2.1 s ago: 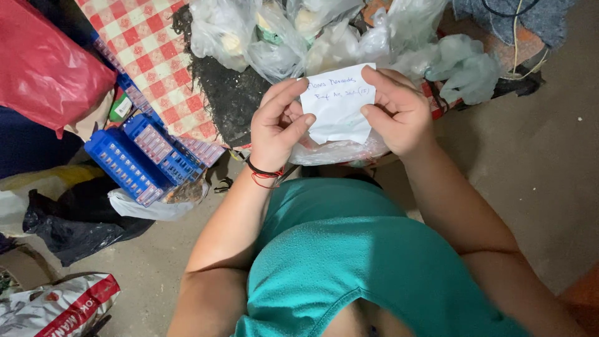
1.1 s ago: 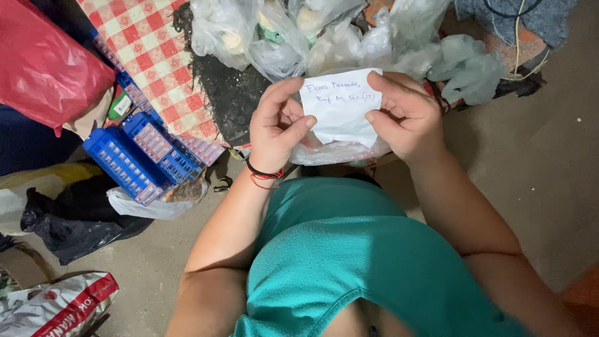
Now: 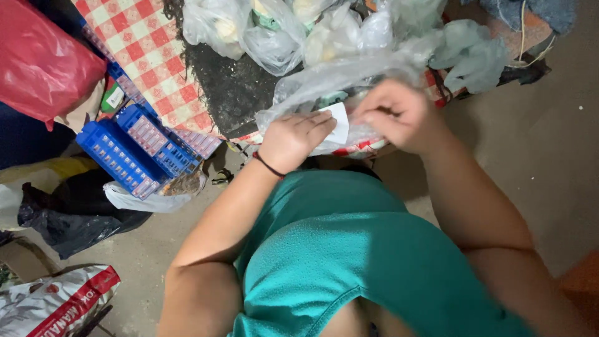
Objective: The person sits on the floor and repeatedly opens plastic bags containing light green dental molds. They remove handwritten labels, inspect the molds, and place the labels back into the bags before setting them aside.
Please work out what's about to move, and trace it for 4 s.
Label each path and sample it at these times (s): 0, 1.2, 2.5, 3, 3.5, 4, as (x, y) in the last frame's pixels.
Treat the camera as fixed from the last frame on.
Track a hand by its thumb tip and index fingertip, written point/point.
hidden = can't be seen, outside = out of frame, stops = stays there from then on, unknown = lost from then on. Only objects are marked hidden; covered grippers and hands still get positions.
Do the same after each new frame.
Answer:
light green dental mold: (331, 98) (334, 111) (330, 105) (338, 110) (341, 110) (347, 121)
left hand: (326, 125)/(333, 121) (322, 113)/(323, 104) (310, 105)/(307, 80) (319, 114)/(314, 89) (330, 134)/(319, 91) (335, 130)/(331, 112)
right hand: (362, 113)/(357, 109) (359, 104)/(366, 115) (350, 108)/(357, 99) (356, 109)/(354, 92) (358, 122)/(357, 94) (362, 125)/(365, 109)

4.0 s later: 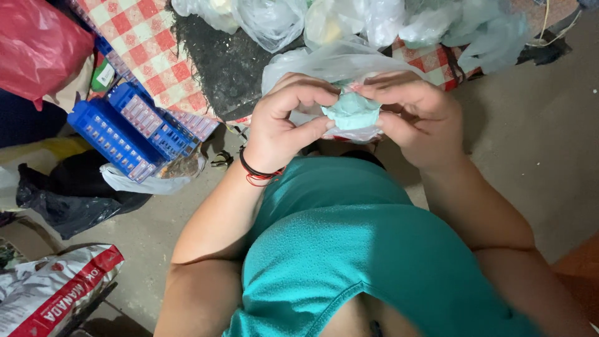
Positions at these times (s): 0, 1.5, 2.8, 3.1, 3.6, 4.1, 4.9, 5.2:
light green dental mold: (352, 110) (349, 115) (353, 107) (352, 107) (353, 108) (370, 70) (364, 112) (362, 109)
left hand: (338, 121)/(334, 101) (341, 128)/(338, 111) (335, 125)/(326, 86) (333, 123)/(327, 86) (334, 123)/(328, 85) (322, 95)/(326, 81) (297, 104)/(307, 65) (297, 107)/(308, 65)
right hand: (369, 116)/(373, 98) (361, 114)/(364, 96) (387, 120)/(383, 88) (390, 121)/(386, 89) (390, 120)/(386, 89) (384, 89)/(383, 61) (378, 111)/(358, 105) (373, 111)/(362, 102)

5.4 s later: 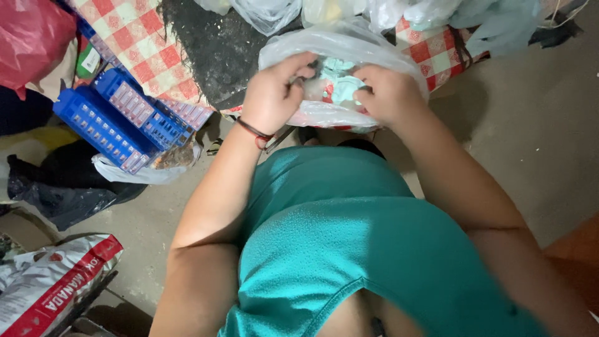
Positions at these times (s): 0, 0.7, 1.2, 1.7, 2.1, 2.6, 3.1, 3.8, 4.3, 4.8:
light green dental mold: (346, 89) (334, 93) hidden hidden hidden hidden hidden hidden hidden hidden
large translucent plastic bag: (343, 75) (348, 79) (336, 63) (227, 48) (229, 39) (232, 52) stops
small whitish plastic bag: (386, 13) (386, 13) (386, 13) (386, 13) outside (361, 62) (428, 39) (384, 4) outside outside
small clear plastic bag: (431, 13) (431, 13) (431, 13) (431, 13) (431, 13) (431, 13) (431, 13) (431, 13) outside (354, 75)
left hand: (293, 84)/(312, 56) (314, 133)/(290, 54) (337, 80)/(345, 37) (203, 24)/(220, 15) (249, 72)/(222, 27) (344, 71)/(349, 57) (330, 99)/(336, 92) (334, 97)/(337, 94) (388, 80)/(392, 23) (368, 91)/(356, 70)
right hand: (358, 92)/(356, 75) (439, 76)/(446, 37) (337, 112)/(333, 100) (426, 25)/(421, 16) outside/(408, 1) (370, 59)/(374, 59) (474, 29)/(463, 19) (411, 13)/outside outside (377, 33)/(376, 37)

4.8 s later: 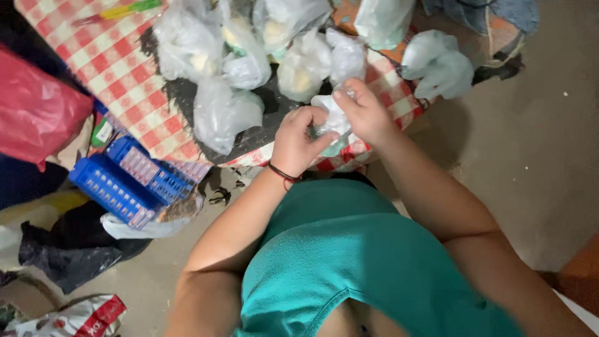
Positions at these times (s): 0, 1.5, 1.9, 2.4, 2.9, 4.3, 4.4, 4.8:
small clear plastic bag: (330, 122) (303, 123) (305, 127) (296, 123) (296, 128) (304, 135) (294, 137) (305, 121)
light green dental mold piece: (331, 147) (289, 149) (290, 147) (288, 135) hidden hidden hidden (272, 144)
left hand: (336, 136)/(323, 122) (300, 131)/(298, 128) (291, 130)/(290, 126) (238, 100)/(282, 134) (298, 117)/(293, 108) (311, 138)/(298, 111) (308, 130)/(300, 110) (258, 131)/(254, 122)
right hand: (338, 91)/(338, 94) (313, 125)/(311, 122) (320, 110)/(318, 110) (318, 89)/(305, 88) (333, 112)/(324, 123) (324, 130)/(331, 132) (318, 127)/(329, 132) (360, 118)/(345, 120)

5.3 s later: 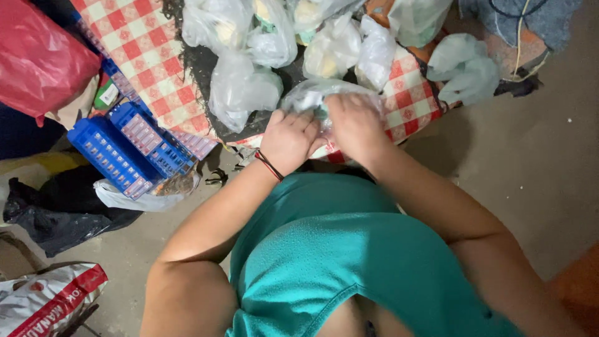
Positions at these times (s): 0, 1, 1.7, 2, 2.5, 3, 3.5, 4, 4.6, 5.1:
small clear plastic bag: (328, 103) (326, 103) (325, 104) (326, 116) (340, 136) (340, 136) (340, 136) (340, 136) (333, 110) (329, 111)
white paper label with green stain: hidden (322, 85) (322, 85) (321, 85) (331, 101) (353, 111) (342, 104) (348, 103) (373, 89) (363, 94)
light green dental mold piece: (321, 112) (321, 112) (321, 112) (321, 112) (321, 112) hidden hidden hidden (331, 105) (331, 102)
left hand: (328, 138)/(317, 122) (311, 88)/(312, 82) (303, 92)/(299, 85) (315, 110)/(313, 107) (320, 109)/(303, 80) (328, 117)/(304, 113) (316, 118)/(313, 93) (322, 126)/(312, 89) (324, 111)/(328, 103) (324, 127)/(320, 98)
right hand: (336, 113)/(331, 105) (347, 108)/(330, 78) (343, 115)/(333, 113) (317, 99)/(329, 81) (335, 122)/(332, 64) (361, 103)/(379, 84) (370, 107)/(386, 96) (381, 108)/(378, 90) (407, 93)/(387, 88) (393, 96)/(374, 94)

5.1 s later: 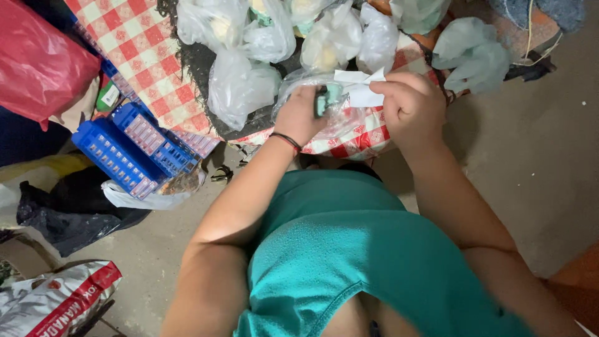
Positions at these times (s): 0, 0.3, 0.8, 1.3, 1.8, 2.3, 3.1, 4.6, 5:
small clear plastic bag: (328, 103) (328, 103) (328, 103) (317, 93) (325, 93) (327, 97) (288, 91) (288, 96) (288, 96)
white paper label with green stain: (361, 87) (361, 84) (371, 80) (301, 118) (321, 102) hidden hidden hidden hidden
light green dental mold piece: (328, 97) (309, 99) (311, 101) (309, 97) hidden hidden hidden hidden hidden
pale blue-green plastic bag: (471, 55) (471, 55) (471, 55) (471, 55) (471, 55) (471, 55) (471, 39) (359, 121) (364, 122)
left hand: (324, 122)/(318, 91) (311, 117)/(303, 93) (311, 121)/(303, 93) (305, 120)/(297, 94) (307, 117)/(308, 86) (317, 121)/(322, 96) (276, 82)/(273, 68) (355, 96)/(353, 85) (346, 98)/(346, 98)
right hand: (394, 87)/(374, 86) (396, 86)/(377, 86) (408, 81)/(386, 85) (329, 116)/(319, 120) (339, 104)/(335, 75) (330, 119)/(324, 96) (480, 52)/(497, 29) (359, 87)/(359, 75) (355, 87)/(352, 84)

